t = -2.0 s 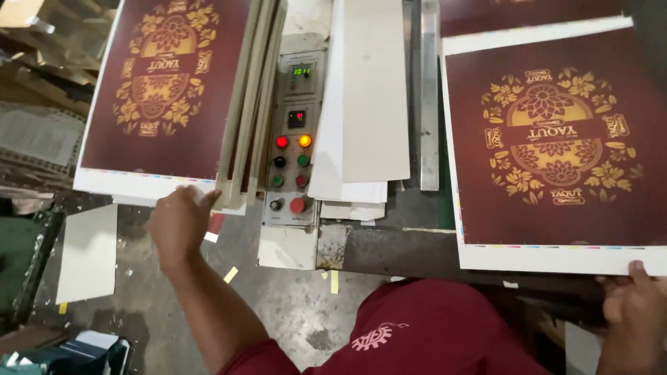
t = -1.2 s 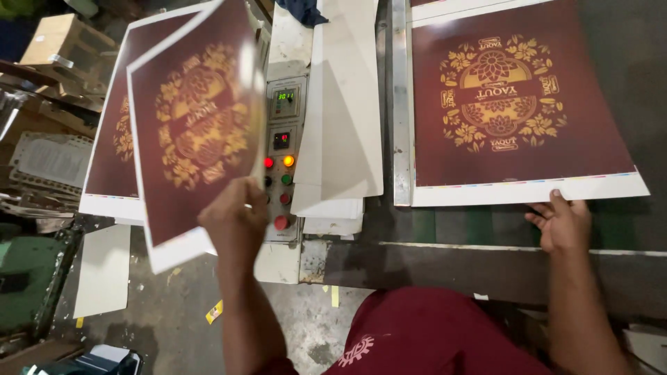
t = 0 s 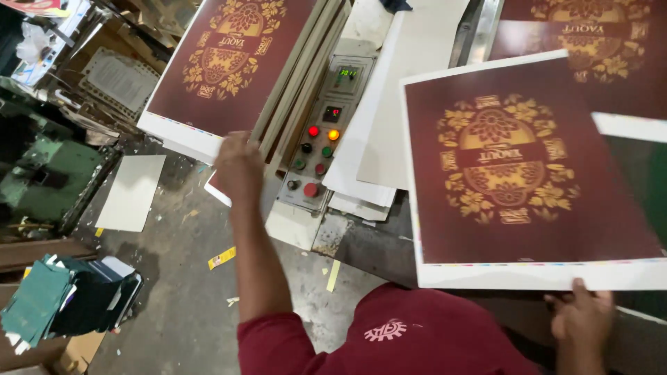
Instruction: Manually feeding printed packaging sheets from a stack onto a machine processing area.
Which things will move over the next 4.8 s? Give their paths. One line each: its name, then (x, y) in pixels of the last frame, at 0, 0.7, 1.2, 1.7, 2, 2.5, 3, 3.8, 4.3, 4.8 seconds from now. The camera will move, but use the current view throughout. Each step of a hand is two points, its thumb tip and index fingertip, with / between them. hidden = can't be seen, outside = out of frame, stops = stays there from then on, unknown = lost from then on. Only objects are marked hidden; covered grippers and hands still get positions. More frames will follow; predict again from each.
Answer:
maroon and gold printed sheet: (505, 165) (548, 175) (546, 122) (461, 59) (461, 59) (461, 59) (461, 59) hidden hidden hidden
maroon and gold printed sheet: (231, 47) (205, 43) (221, 67) (306, 93) (339, 104) (408, 130) (530, 157) (496, 76) stops
maroon and gold printed sheet: hidden (187, 48) (187, 48) (187, 48) (187, 48) (187, 48) (200, 41) (232, 80) (357, 117) (478, 151)
left hand: (252, 142)/(248, 135) (173, 127)/(172, 140) (259, 123)/(252, 142) (444, 196)/(437, 198) (459, 217)/(457, 196) (298, 140)/(305, 129) (218, 149)/(202, 153) (270, 144)/(270, 148) (478, 220)/(459, 213) (259, 137)/(260, 138)
right hand: (576, 278)/(583, 268) (616, 319)/(632, 310) (592, 242)/(595, 236) (437, 250)/(441, 220) (463, 238)/(456, 229) (529, 253)/(538, 238) (638, 315)/(657, 301) (584, 245)/(597, 238) (444, 236)/(444, 230) (552, 268)/(555, 261)

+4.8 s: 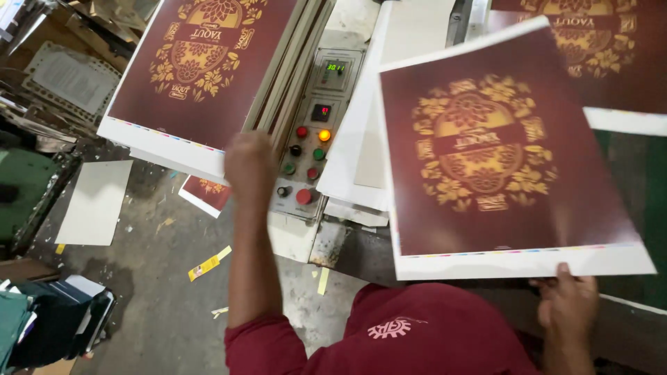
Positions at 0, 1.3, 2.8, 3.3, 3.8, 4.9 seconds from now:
maroon and gold printed sheet: (485, 149) (561, 118) (569, 47) hidden hidden hidden
maroon and gold printed sheet: (206, 42) (267, 73) (562, 162) (616, 157) (591, 69) (591, 69)
maroon and gold printed sheet: hidden (163, 60) (163, 60) (219, 55) (288, 81) (505, 154)
left hand: (265, 141)/(265, 142) (328, 138)/(322, 147) (230, 165)/(201, 167) (208, 126)/(213, 143) (362, 162)/(356, 161) (234, 136)/(228, 136)
right hand: (560, 262)/(562, 255) (604, 233)/(603, 229) (640, 310)/(643, 302) (633, 304)/(637, 297) (595, 242)/(599, 233) (585, 275)/(586, 269)

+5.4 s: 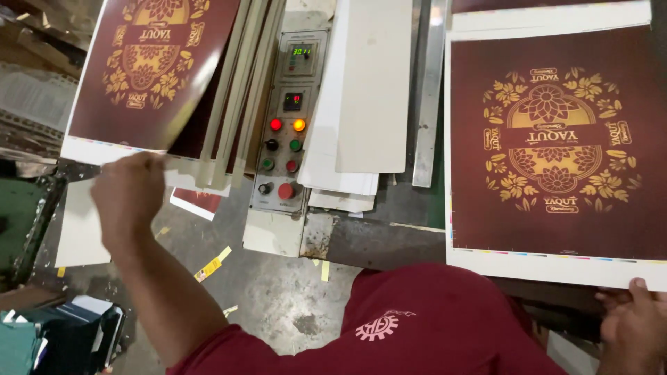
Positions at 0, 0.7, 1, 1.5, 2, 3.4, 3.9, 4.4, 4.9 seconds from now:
maroon and gold printed sheet: (555, 144) (547, 79) (554, 52) (554, 52) (554, 52) hidden hidden hidden hidden
maroon and gold printed sheet: (154, 44) (191, 87) (253, 103) (361, 119) (508, 123) (555, 1) stops
maroon and gold printed sheet: (198, 120) (198, 120) (198, 120) (198, 120) (198, 120) (247, 88) (366, 93) (502, 112) (567, 133)
maroon and gold printed sheet: hidden hidden hidden hidden hidden (119, 57) (119, 57) (119, 57) (154, 38)
left hand: (161, 158)/(157, 167) (277, 146)/(271, 158) (393, 174)/(388, 175) (463, 211)/(454, 191) (209, 147)/(179, 141) (346, 171)/(346, 168) (492, 216)/(474, 200) (223, 139)/(210, 137) (172, 151)/(165, 160)
right hand: (634, 286)/(639, 277) (600, 193)/(599, 187) (525, 209)/(521, 197) (485, 215)/(477, 213) (596, 244)/(604, 234) (546, 204)/(544, 191) (455, 222)/(458, 212) (576, 233)/(579, 225) (637, 267)/(641, 260)

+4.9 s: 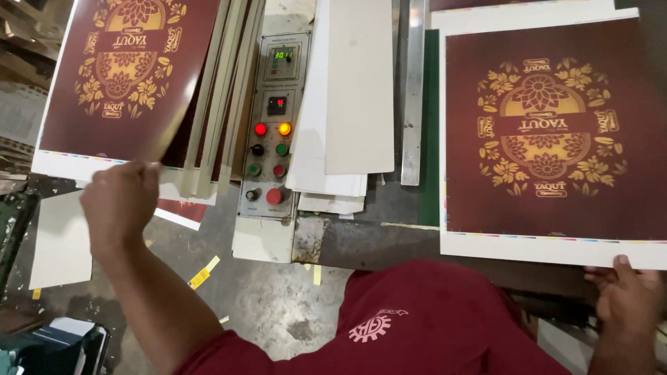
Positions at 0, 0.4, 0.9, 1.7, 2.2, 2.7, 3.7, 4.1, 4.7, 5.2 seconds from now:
maroon and gold printed sheet: (548, 133) (525, 108) (510, 5) (510, 5) (510, 5) hidden hidden hidden hidden hidden
maroon and gold printed sheet: (130, 50) (142, 70) (211, 116) (439, 111) (528, 126) (532, 123) (509, 12) (509, 12) (509, 12) hidden
maroon and gold printed sheet: (185, 125) (185, 125) (185, 125) (185, 125) (117, 52) (123, 54) (321, 98) (404, 103) (523, 134) (535, 112)
left hand: (153, 164)/(146, 174) (168, 141)/(168, 163) (343, 175)/(340, 173) (332, 158)/(328, 143) (186, 180)/(153, 177) (124, 145)/(131, 162) (457, 188)/(446, 192) (369, 169)/(363, 152) (184, 173)/(164, 167) (126, 141)/(133, 156)
right hand: (617, 258)/(620, 251) (581, 218)/(584, 210) (524, 207)/(522, 196) (522, 221)/(519, 219) (606, 251)/(609, 243) (588, 244)/(592, 234) (426, 232)/(425, 222) (505, 209)/(503, 199) (613, 259)/(618, 250) (581, 224)/(588, 214)

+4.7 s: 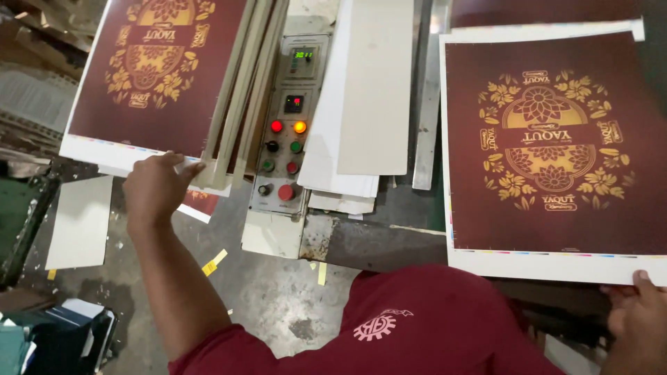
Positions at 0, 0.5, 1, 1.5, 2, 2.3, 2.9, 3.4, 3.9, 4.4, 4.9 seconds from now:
maroon and gold printed sheet: (550, 144) (575, 122) (528, 58) (528, 58) (528, 58) (528, 58) hidden hidden hidden hidden hidden
maroon and gold printed sheet: (156, 42) (156, 38) (226, 85) (372, 109) (475, 124) (541, 134) (550, 121) outside stops
maroon and gold printed sheet: hidden (159, 52) (159, 52) (159, 52) (159, 52) (164, 37) (144, 60) (234, 74) (356, 93) (477, 125) (556, 145)
maroon and gold printed sheet: hidden hidden hidden hidden hidden hidden (123, 55) (123, 55) (123, 55) (123, 55) (169, 45)
left hand: (202, 165)/(182, 159) (148, 132)/(154, 147) (300, 161)/(300, 163) (498, 199)/(484, 198) (261, 138)/(265, 130) (213, 163)/(174, 170) (141, 131)/(148, 156) (310, 161)/(308, 159) (495, 215)/(480, 206) (228, 153)/(203, 143) (199, 176)/(183, 188)
right hand: (635, 277)/(641, 268) (603, 239)/(611, 230) (567, 210)/(571, 201) (456, 237)/(453, 218) (553, 236)/(550, 234) (613, 265)/(615, 261) (595, 243)/(597, 238) (579, 212)/(586, 201) (444, 223)/(449, 210) (558, 234)/(564, 228) (628, 275)/(618, 270)

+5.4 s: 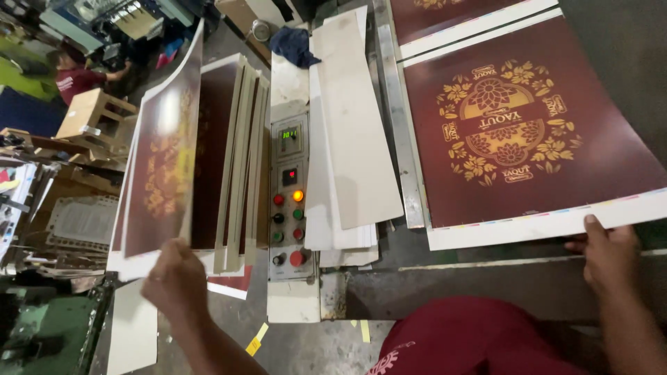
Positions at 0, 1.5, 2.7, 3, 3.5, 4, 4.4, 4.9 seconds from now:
maroon and gold printed sheet: (505, 125) (423, 16) (423, 16) (423, 16) hidden hidden hidden hidden
maroon and gold printed sheet: (167, 161) (456, 153) (475, 107) (437, 24) stops
maroon and gold printed sheet: (212, 151) (212, 151) (158, 179) (213, 197) (324, 188) (458, 135) (508, 138) (489, 116)
maroon and gold printed sheet: hidden hidden (69, 248) (69, 248) (69, 248) (69, 248) (107, 190) (98, 222)
left hand: (176, 241)/(184, 254) (223, 235)/(199, 235) (189, 242)/(199, 250) (305, 222)/(307, 222) (436, 224)/(424, 217) (203, 237)/(179, 245) (195, 247)/(183, 256) (167, 226)/(170, 240)
right hand: (589, 218)/(593, 211) (566, 233)/(574, 215) (540, 176)/(539, 171) (503, 201)/(499, 192) (439, 235)/(436, 234) (553, 219)/(561, 208) (607, 234)/(619, 220) (562, 198)/(566, 190)

